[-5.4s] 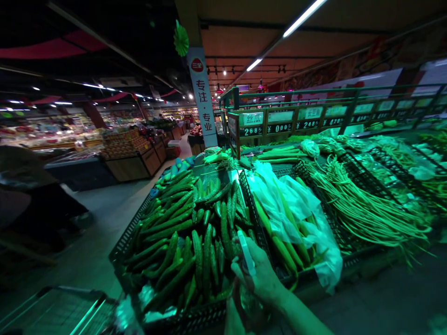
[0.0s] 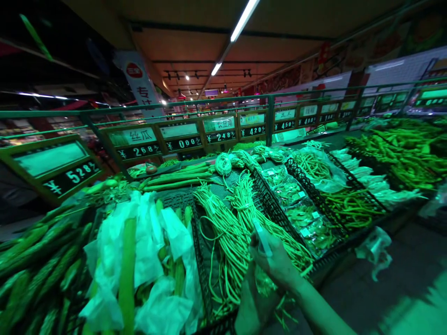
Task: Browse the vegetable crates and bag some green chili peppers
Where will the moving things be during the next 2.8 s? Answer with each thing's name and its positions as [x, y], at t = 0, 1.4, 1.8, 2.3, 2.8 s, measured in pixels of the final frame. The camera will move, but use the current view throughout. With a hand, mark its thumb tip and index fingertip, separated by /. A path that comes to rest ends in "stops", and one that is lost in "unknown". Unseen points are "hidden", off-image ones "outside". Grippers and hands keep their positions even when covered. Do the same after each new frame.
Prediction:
clear spray bottle with white trigger head: [264, 263] [243, 280] [284, 273] [347, 298] [398, 294]
left hand: [271, 273]/[269, 262] [262, 304]/[245, 273] [308, 301]/[292, 269] outside/[344, 297] [423, 322]/[392, 298]
right hand: [250, 249]/[252, 245] [228, 267]/[229, 260] [269, 253]/[269, 245] [331, 272]/[327, 257] [379, 269]/[369, 254]

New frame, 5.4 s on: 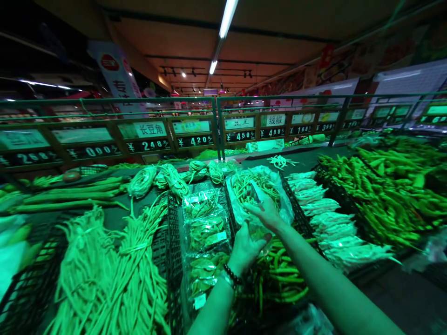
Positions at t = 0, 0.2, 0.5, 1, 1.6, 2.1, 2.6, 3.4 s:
clear spray bottle with white trigger head: [258, 216] [275, 221] [299, 250] [324, 291] [307, 299] [289, 291] [289, 241] [363, 308]
left hand: [270, 235]/[260, 221] [290, 243]/[277, 223] [316, 278]/[299, 246] [333, 309]/[315, 280] [315, 307]/[306, 290] [317, 325]/[294, 281] [307, 267]/[291, 246] outside/[355, 306]
right hand: [244, 204]/[246, 194] [261, 209]/[261, 197] [285, 233]/[283, 220] [310, 268]/[308, 255] [293, 281]/[289, 261] [275, 273]/[270, 254] [278, 227]/[278, 220] [350, 283]/[344, 273]

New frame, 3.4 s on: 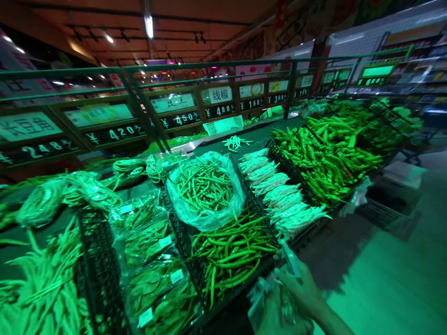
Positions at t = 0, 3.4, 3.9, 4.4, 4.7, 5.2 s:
clear spray bottle with white trigger head: [290, 284] [340, 180] [341, 189] [342, 175] [331, 160] [341, 155]
right hand: [277, 267]/[277, 255] [328, 176]/[325, 173] [329, 185]/[324, 183] [330, 168]/[327, 169] [325, 149]/[321, 148] [336, 143]/[332, 143]

